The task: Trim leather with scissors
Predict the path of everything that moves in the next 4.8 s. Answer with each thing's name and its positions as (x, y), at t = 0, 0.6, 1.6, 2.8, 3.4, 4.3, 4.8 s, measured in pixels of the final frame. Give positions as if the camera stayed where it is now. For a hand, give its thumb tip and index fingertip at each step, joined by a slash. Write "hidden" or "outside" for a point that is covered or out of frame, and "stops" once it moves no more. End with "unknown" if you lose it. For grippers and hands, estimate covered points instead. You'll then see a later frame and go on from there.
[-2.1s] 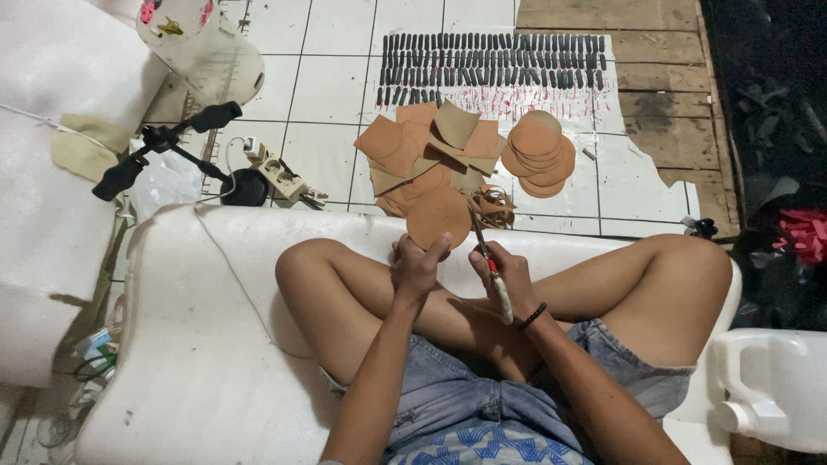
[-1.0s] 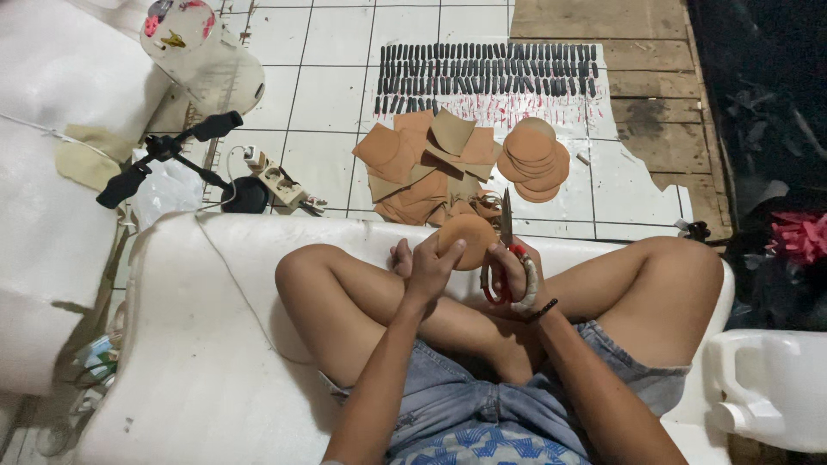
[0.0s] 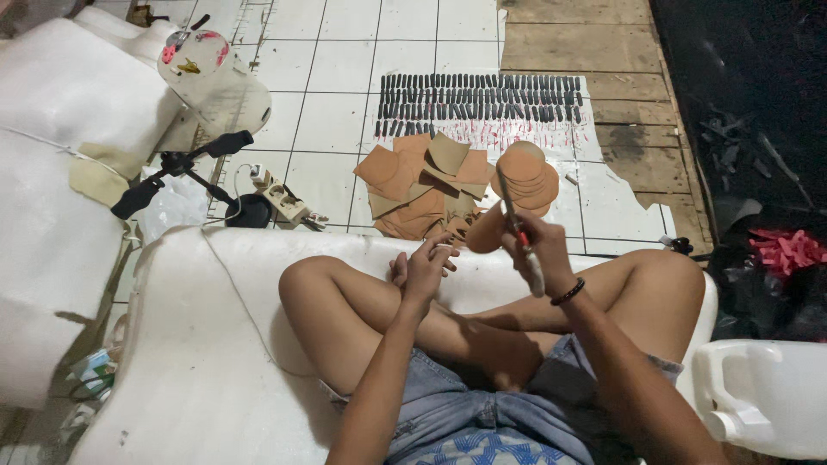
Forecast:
red-handled scissors: (519, 235) (560, 229) (544, 232) (510, 254) (504, 259) (504, 256) (487, 273)
round tan leather piece: (488, 230) (516, 147) stops
tan leather piece with traced circle: hidden hidden hidden (464, 264) (456, 252) (452, 251) (447, 248)
left hand: (447, 251)/(449, 235) (446, 250)/(448, 235) (406, 209)/(400, 201) (442, 248)/(446, 235) (464, 253)/(437, 238) (447, 245)/(439, 247) (441, 242)/(433, 250)
right hand: (505, 234)/(507, 226) (543, 215)/(543, 220) (526, 227)/(528, 242) (483, 263)/(490, 239) (479, 268)/(485, 239) (486, 259)/(483, 241) (469, 276)/(480, 281)

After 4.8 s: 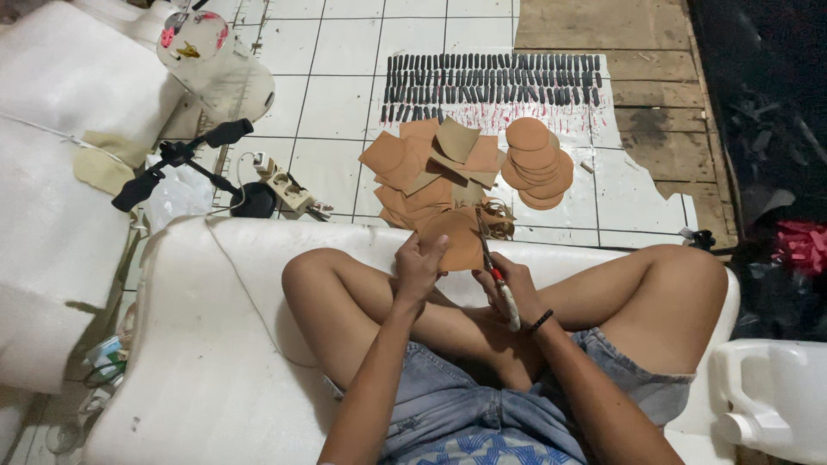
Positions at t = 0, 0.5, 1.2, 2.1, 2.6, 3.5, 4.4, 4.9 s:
tan leather piece with traced circle: (451, 242) (448, 241) (442, 233) (434, 231) (447, 235) stops
left hand: (445, 236)/(437, 244) (442, 233)/(433, 240) (424, 228)/(419, 215) (438, 232)/(417, 236) (460, 234)/(411, 241) (452, 236)/(428, 243) stops
right hand: (473, 271)/(485, 277) (478, 271)/(485, 271) (477, 272)/(478, 271) (466, 270)/(466, 269) stops

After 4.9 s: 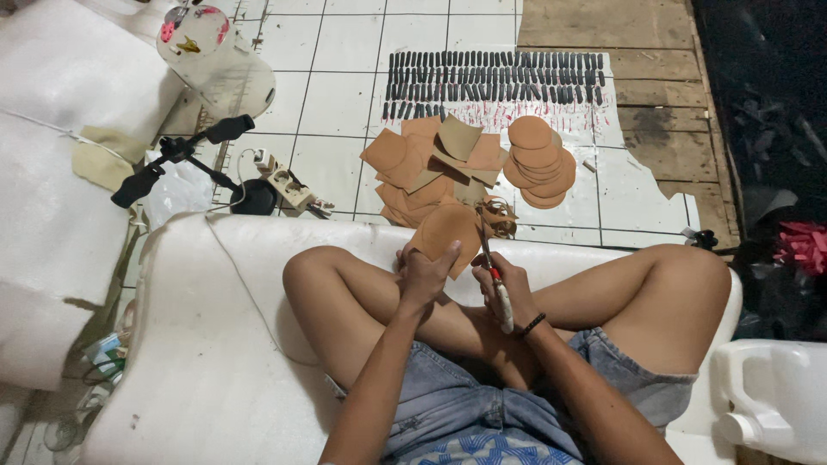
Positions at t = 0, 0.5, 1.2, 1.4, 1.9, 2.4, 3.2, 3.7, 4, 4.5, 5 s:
red-handled scissors: (491, 267) (492, 268) (493, 269) (494, 270) (494, 270) (495, 272) (511, 256) (536, 250) (533, 241) (500, 259) (491, 263)
tan leather piece with traced circle: (446, 236) (443, 235) (445, 237) (444, 238) (447, 240) (444, 240) (454, 249) (493, 236) (482, 233) (454, 227) (447, 230)
left hand: (460, 237)/(429, 240) (461, 239)/(446, 240) (458, 247)/(443, 243) (459, 244)/(442, 245) (463, 249)/(445, 246) (457, 246)/(442, 245) (445, 261)/(438, 249) (466, 244)/(484, 230) (502, 251)/(504, 237) (463, 228)/(470, 253) (465, 240)/(457, 229)
right hand: (473, 269)/(472, 266) (477, 268)/(476, 266) (477, 269)/(477, 266) (477, 270)/(477, 268) (479, 270)/(479, 267) (478, 272)/(479, 271) (500, 256)/(486, 261) (513, 250)/(520, 264) (505, 241)/(512, 253) (480, 265)/(476, 258) (473, 267)/(468, 260)

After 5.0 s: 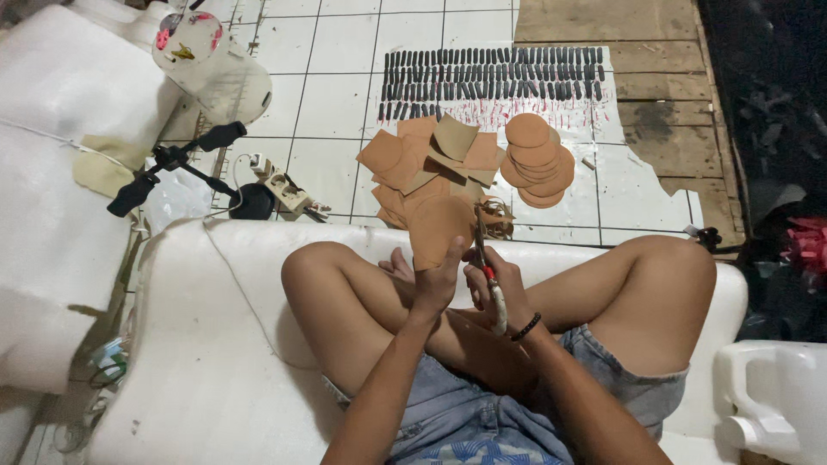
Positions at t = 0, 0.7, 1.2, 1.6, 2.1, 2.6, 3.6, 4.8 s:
left hand: (459, 242)/(452, 230) (459, 241)/(452, 226) (463, 237)/(458, 237) (453, 237)/(450, 235) (450, 233)/(446, 233) (467, 238)/(459, 258) (443, 234)/(439, 251) (458, 238)/(441, 239)

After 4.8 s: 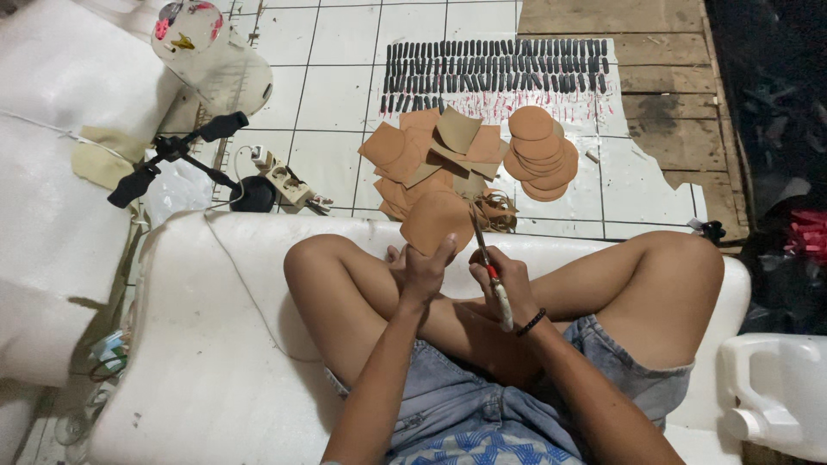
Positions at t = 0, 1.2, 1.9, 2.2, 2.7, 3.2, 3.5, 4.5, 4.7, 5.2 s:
left hand: (461, 232)/(443, 234) (463, 234)/(456, 239) (443, 237)/(436, 226) (442, 236)/(435, 224) (441, 221)/(413, 227) (461, 231)/(445, 224) (460, 233)/(447, 228) (464, 229)/(446, 229) (453, 233)/(438, 226) (444, 229)/(437, 220)

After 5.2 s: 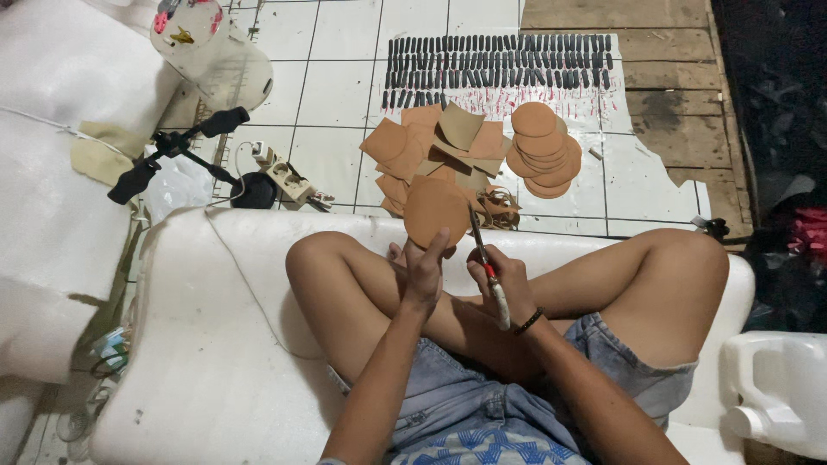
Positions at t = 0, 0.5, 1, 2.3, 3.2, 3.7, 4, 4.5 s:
left hand: (447, 227)/(439, 217) (465, 233)/(438, 240) (461, 232)/(447, 231) (458, 234)/(439, 233) (467, 241)/(447, 227) (482, 238)/(460, 230) (479, 239)/(458, 228) (461, 238)/(441, 224)

